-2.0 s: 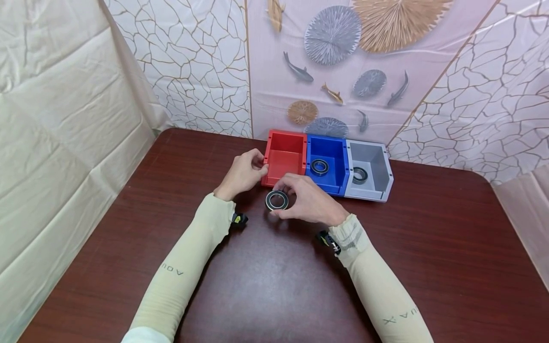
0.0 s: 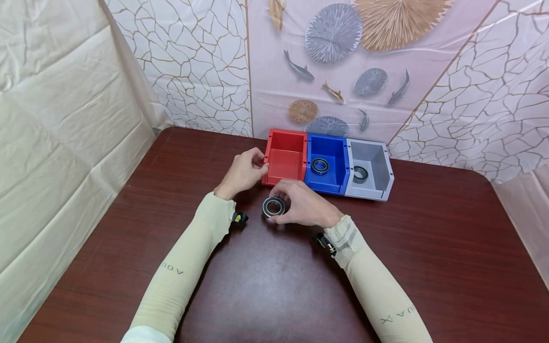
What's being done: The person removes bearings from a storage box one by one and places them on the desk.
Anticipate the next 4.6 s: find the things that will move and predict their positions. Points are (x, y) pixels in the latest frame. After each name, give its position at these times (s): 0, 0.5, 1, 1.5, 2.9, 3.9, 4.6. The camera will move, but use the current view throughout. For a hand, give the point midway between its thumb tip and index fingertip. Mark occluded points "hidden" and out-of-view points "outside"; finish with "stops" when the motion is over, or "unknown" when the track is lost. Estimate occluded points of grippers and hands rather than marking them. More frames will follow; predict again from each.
black and silver ball bearing: (274, 207) (273, 209) (273, 211) (273, 212) (274, 216) stops

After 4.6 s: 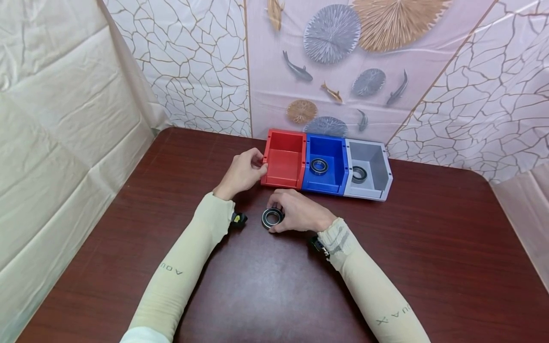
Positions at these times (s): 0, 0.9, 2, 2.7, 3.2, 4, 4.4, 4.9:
right hand: (274, 220) (274, 220) (272, 217) (273, 210) (280, 198) (285, 188) (288, 185) (292, 180)

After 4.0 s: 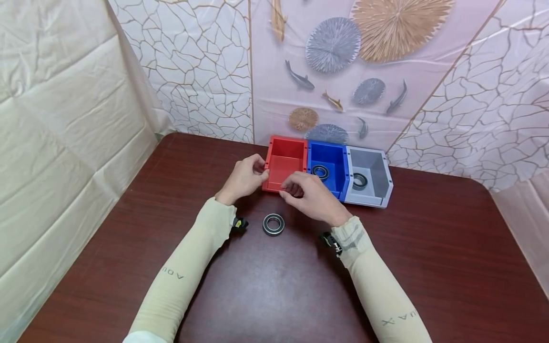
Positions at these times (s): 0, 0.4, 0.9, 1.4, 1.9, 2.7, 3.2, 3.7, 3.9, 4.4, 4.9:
right hand: (286, 193) (289, 190) (293, 186) (297, 180) (301, 175) (309, 170) (313, 168) (315, 166) stops

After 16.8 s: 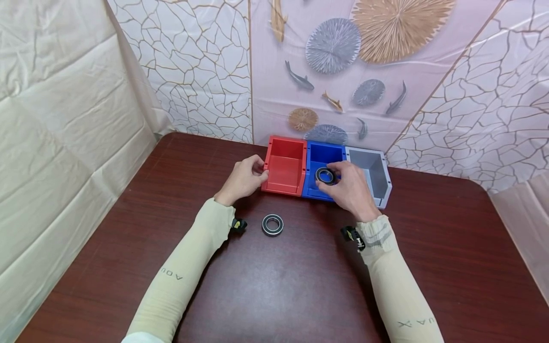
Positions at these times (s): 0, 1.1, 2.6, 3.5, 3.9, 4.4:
black and silver ball bearing: (325, 176) (325, 179) (326, 183) (326, 186) stops
right hand: (327, 174) (327, 178) (328, 182) (327, 185) (327, 187) (326, 190)

